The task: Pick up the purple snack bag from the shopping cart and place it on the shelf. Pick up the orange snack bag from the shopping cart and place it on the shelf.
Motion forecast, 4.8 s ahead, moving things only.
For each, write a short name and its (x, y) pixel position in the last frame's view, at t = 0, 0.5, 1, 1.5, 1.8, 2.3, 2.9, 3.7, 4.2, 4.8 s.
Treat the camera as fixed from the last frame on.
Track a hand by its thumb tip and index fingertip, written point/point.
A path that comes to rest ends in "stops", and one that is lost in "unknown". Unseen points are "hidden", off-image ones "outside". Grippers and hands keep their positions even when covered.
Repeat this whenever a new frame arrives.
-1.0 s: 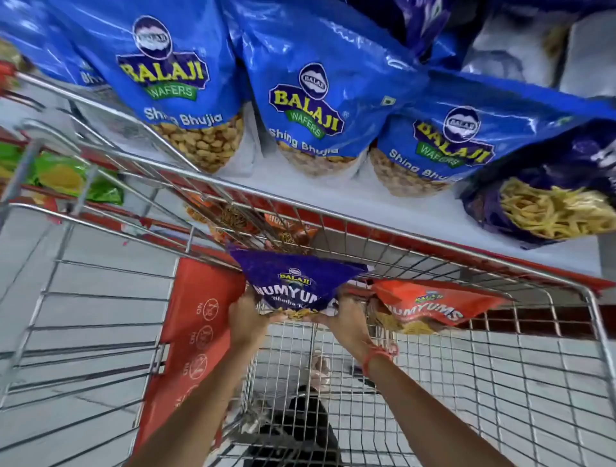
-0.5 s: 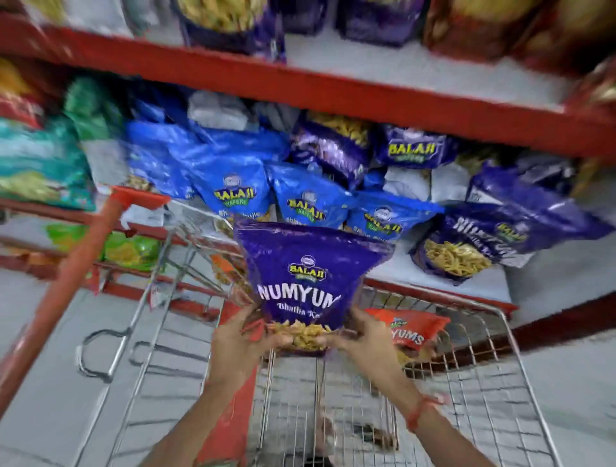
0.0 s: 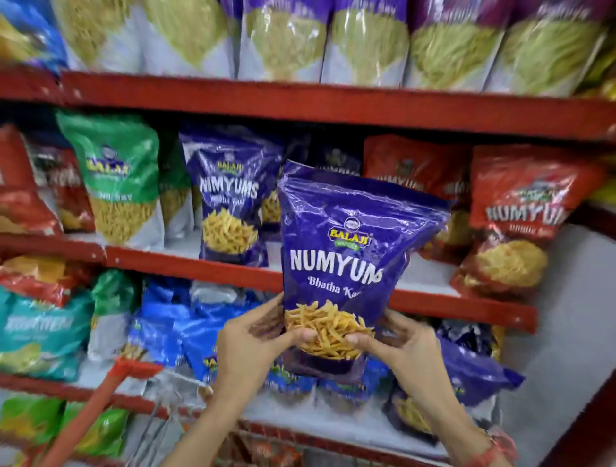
purple Numyums snack bag: (342, 272) (340, 188) (324, 194) (322, 196) (322, 202) stops
orange Numyums snack bag: outside outside outside outside outside outside outside outside outside (399, 382)
left hand: (314, 343)/(298, 301) (321, 227)/(299, 204) (310, 218)/(291, 205) (276, 197)/(295, 198) (264, 204)/(288, 204) (260, 219)/(283, 225) (323, 419)/(331, 420) outside outside (355, 374)/(361, 383)
right hand: (351, 348)/(355, 313) (345, 230)/(350, 218) (326, 220)/(331, 210) (357, 205)/(350, 196) (358, 217)/(351, 207) (363, 228)/(351, 220) (391, 415)/(387, 411) outside outside (432, 388)/(437, 409)

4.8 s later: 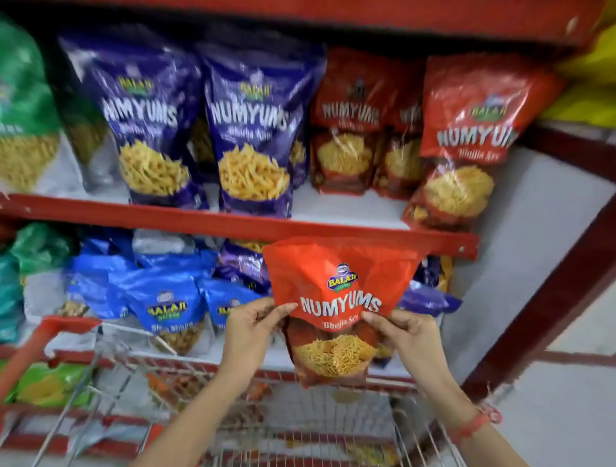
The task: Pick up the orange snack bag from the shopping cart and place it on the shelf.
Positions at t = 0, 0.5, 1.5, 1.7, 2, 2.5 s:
orange Numyums snack bag: (338, 312) (372, 158) (361, 117) (361, 115) (366, 117) (370, 124)
left hand: (293, 308)/(297, 315) (333, 131)/(332, 138) (323, 105)/(323, 110) (316, 115)/(310, 125) (307, 125)/(319, 124) (308, 138)/(318, 141)
right hand: (366, 314)/(376, 334) (396, 158)/(395, 169) (377, 113)/(374, 126) (404, 118)/(397, 131) (407, 131)/(392, 144) (413, 139)/(398, 157)

